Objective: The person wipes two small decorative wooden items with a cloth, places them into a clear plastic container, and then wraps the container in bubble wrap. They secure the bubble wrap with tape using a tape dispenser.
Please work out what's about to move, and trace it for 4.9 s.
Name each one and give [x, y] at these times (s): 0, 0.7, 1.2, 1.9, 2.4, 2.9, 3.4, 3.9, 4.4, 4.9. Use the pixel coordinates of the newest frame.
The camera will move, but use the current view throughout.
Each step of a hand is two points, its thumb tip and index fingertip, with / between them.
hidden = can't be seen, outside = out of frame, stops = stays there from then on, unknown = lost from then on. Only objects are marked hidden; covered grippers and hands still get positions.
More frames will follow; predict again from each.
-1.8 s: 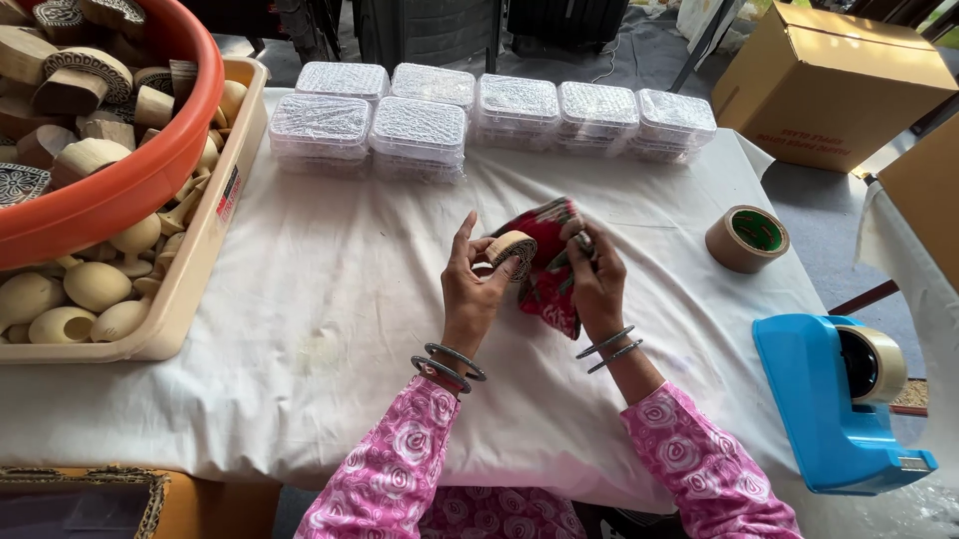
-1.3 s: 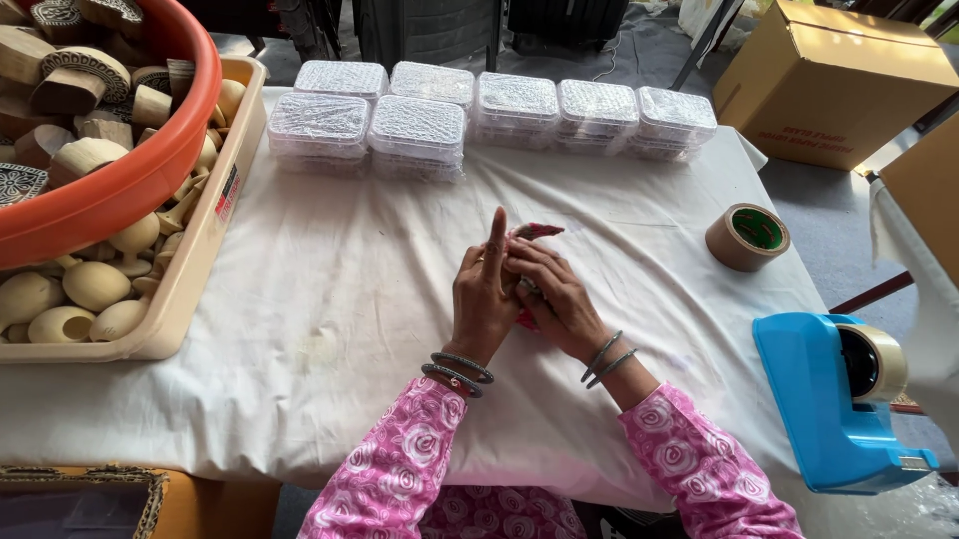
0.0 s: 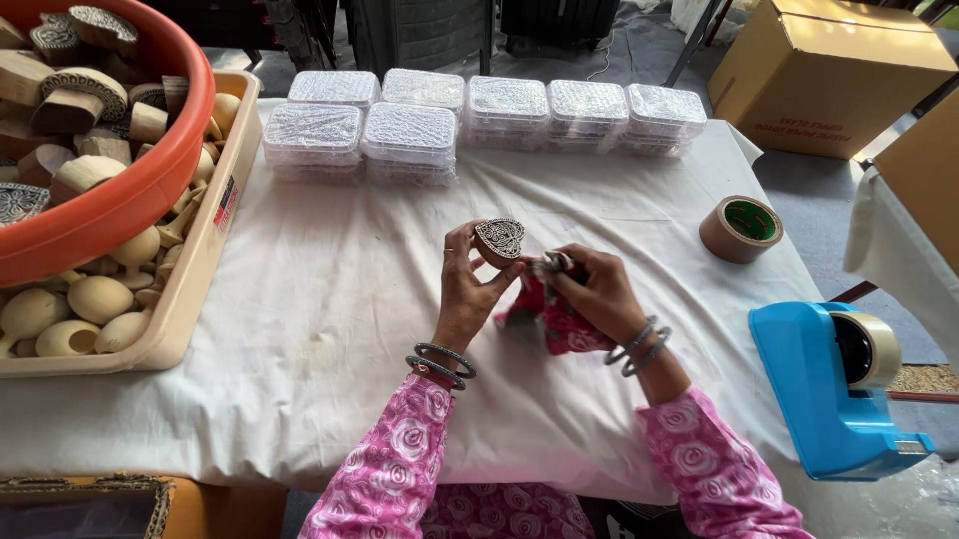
heart-shaped wooden stamp: [499, 241] [550, 249] [582, 229] [602, 224] [599, 225] [600, 227] [607, 232] stops
snowflake wooden stamp: hidden hidden hidden hidden hidden hidden hidden [67, 106] [488, 204] [513, 264]
red patterned cloth: [557, 311] [702, 326] [702, 326] [702, 326] [702, 326] [702, 326] [702, 326] [702, 326] [669, 324] [540, 241]
left hand: [523, 266]/[485, 218] [525, 297]/[479, 226] [526, 309]/[523, 288] [119, 165]/[63, 158] [17, 208]/[4, 186] outside outside [43, 84]/[65, 80] [470, 173]/[505, 175] [487, 230]/[528, 256]
right hand: [548, 273]/[545, 264] [529, 270]/[540, 222] [559, 246]/[587, 210] [567, 265]/[579, 232] [569, 265]/[575, 241] [573, 266]/[579, 246] [582, 268]/[587, 251] [584, 280]/[587, 243] [647, 344]/[666, 287] [554, 257]/[545, 226]

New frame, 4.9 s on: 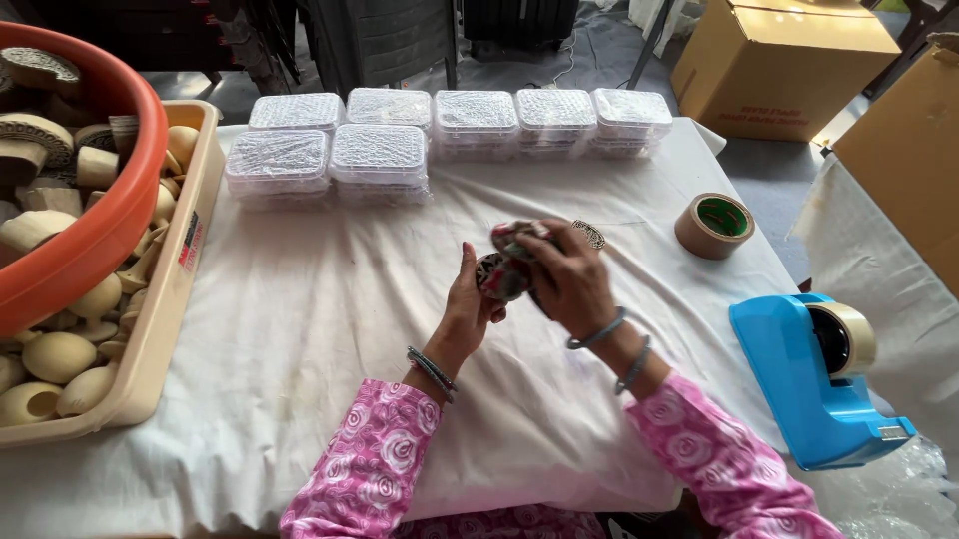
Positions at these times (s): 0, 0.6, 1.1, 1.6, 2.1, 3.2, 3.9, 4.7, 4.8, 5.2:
snowflake wooden stamp: [493, 275] [473, 266] [456, 258] [485, 270] [488, 253] [489, 252] [474, 257] [491, 256] [494, 269] [508, 271]
red patterned cloth: [517, 258] [450, 290] [491, 288] [484, 298] [486, 295] [495, 287] [514, 286] [510, 258] [505, 262] [528, 267]
left hand: [463, 244]/[507, 267] [452, 245]/[483, 258] [416, 235]/[463, 238] [482, 248]/[493, 233] [485, 251]/[467, 228] [485, 250]/[480, 243] [465, 249]/[456, 248] [515, 275]/[492, 228] [515, 285]/[494, 226] [524, 289]/[504, 241]
right hand: [533, 267]/[521, 237] [485, 292]/[475, 265] [518, 279]/[504, 251] [507, 285]/[501, 246] [501, 274]/[509, 231] [502, 284]/[511, 234] [497, 303]/[483, 284] [526, 262]/[522, 231] [516, 271]/[507, 236] [537, 268]/[528, 240]

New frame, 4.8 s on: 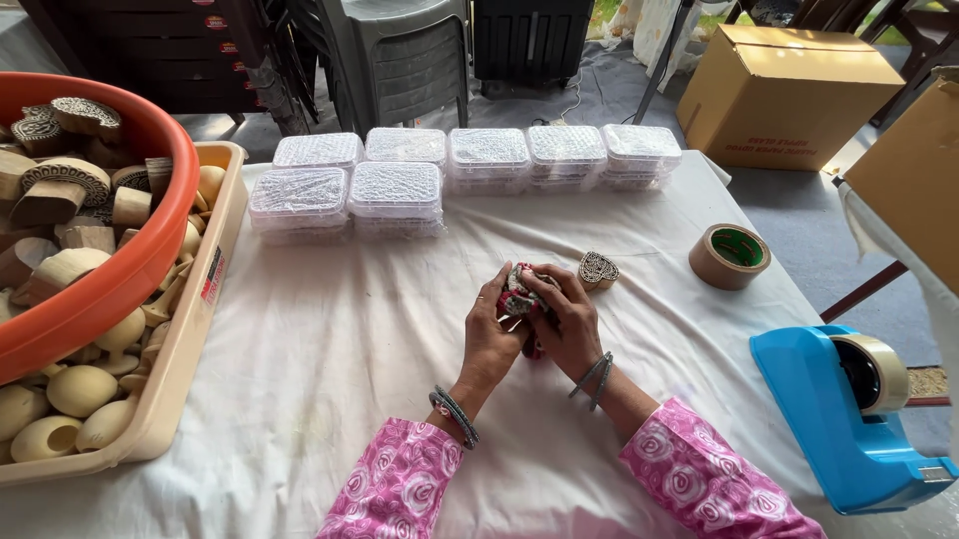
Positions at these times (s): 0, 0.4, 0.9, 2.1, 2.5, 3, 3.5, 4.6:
snowflake wooden stamp: [509, 304] [523, 307] [524, 305] [508, 299] [499, 287] [517, 292] [492, 286] [530, 319]
red patterned cloth: [524, 302] [547, 307] [551, 322] [538, 317] [519, 329] [535, 327] [508, 345] [709, 423]
left hand: [530, 321]/[510, 261] [540, 325]/[520, 277] [540, 319]/[518, 274] [524, 312]/[503, 278] [516, 294]/[509, 273] [516, 304]/[514, 277] [484, 288]/[476, 287] [519, 314]/[511, 300]
right hand: [531, 306]/[524, 273] [553, 304]/[544, 277] [547, 303]/[540, 278] [541, 330]/[523, 315] [534, 315]/[529, 288] [548, 301]/[546, 273] [515, 342]/[502, 314] [539, 343]/[523, 299]

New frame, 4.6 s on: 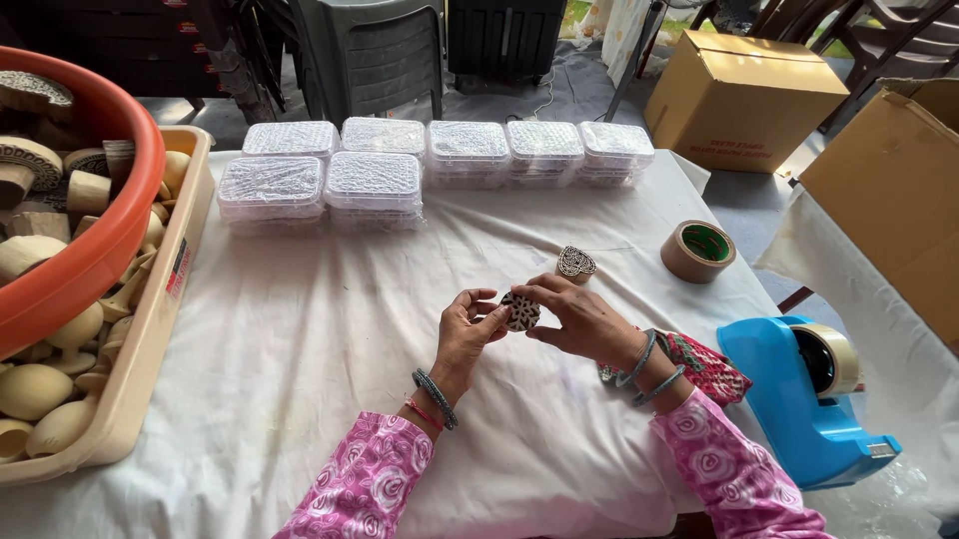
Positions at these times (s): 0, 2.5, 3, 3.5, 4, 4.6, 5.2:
snowflake wooden stamp: [518, 311] hidden [528, 268] stops
red patterned cloth: [697, 367] [697, 367] [697, 367] [659, 385] [495, 348] [495, 329] [478, 332]
clear hinged plastic container: hidden outside [346, 301] [498, 324] [491, 304] [462, 288] [480, 290]
left hand: [506, 306]/[497, 293] outside [376, 403]/[385, 359] [493, 379]/[479, 334] [466, 296]/[461, 285] [434, 286]/[439, 298] [442, 302]/[448, 304]

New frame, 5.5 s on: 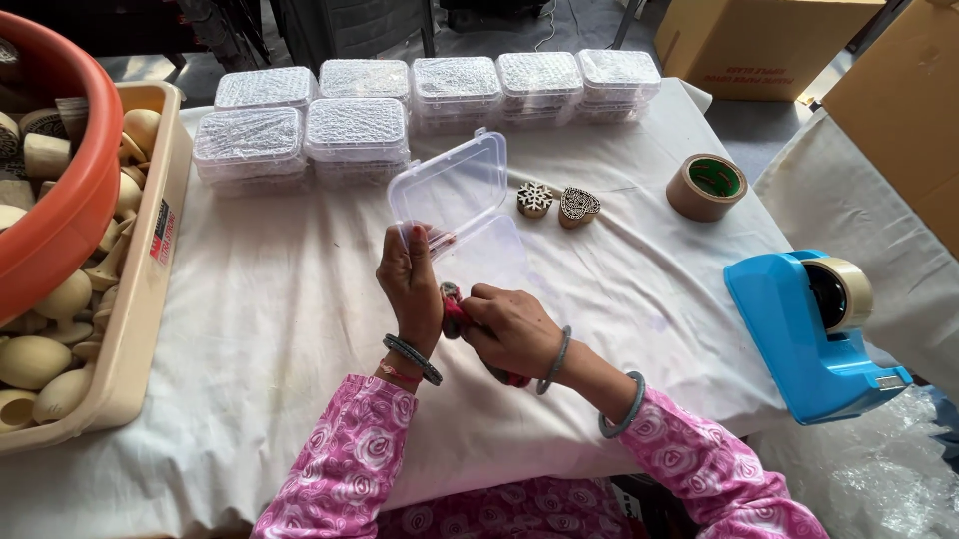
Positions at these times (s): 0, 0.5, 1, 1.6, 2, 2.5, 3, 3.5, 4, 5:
heart-shaped wooden stamp: [578, 207] [578, 207] [578, 207] [578, 207] [578, 207] [578, 207] [578, 207] [578, 207] [583, 204] [463, 249]
red patterned cloth: [457, 314] [499, 227] [480, 260] [510, 260] [467, 323] [496, 343] [660, 334] [676, 300] stops
clear hinged plastic container: [462, 222] [503, 265] [486, 237] [474, 235] [479, 233] [523, 257] [459, 236] [485, 225] [486, 224] [477, 213]
left hand: [419, 229]/[432, 236] [472, 237]/[483, 243] [448, 232]/[462, 229] [430, 235]/[444, 240] [432, 235]/[443, 238] [481, 275]/[480, 264] [396, 218]/[423, 230] [456, 240]/[423, 207] [476, 290]/[459, 260] [479, 291]/[435, 225]
right hand: [472, 330]/[466, 324] [508, 231]/[507, 199] [491, 277]/[476, 252] [535, 270]/[525, 242] [468, 325]/[447, 306] [497, 319]/[493, 323] [658, 322]/[641, 300] [519, 287]/[522, 281] [576, 220]/[583, 182] [450, 267]/[468, 231]

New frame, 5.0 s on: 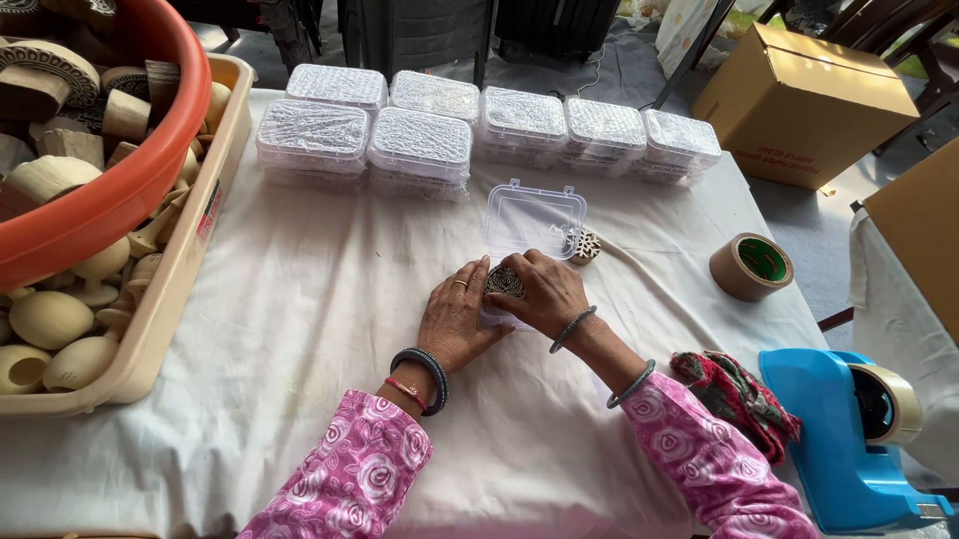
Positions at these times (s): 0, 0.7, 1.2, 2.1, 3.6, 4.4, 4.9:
snowflake wooden stamp: [581, 246] [593, 246] [548, 291] stops
clear hinged plastic container: [527, 252] [531, 264] [532, 259] [526, 291] [529, 291] [501, 285] [508, 291]
left hand: [513, 330]/[484, 255] [514, 329]/[490, 262] [509, 328]/[491, 262] [483, 273]/[496, 260] [502, 328]/[504, 285] [474, 317]/[469, 295] [477, 313]/[470, 287]
right hand: [490, 300]/[514, 268] [577, 263]/[592, 225] [543, 311]/[541, 272] [558, 307]/[553, 295] [557, 316]/[553, 296] outside outside

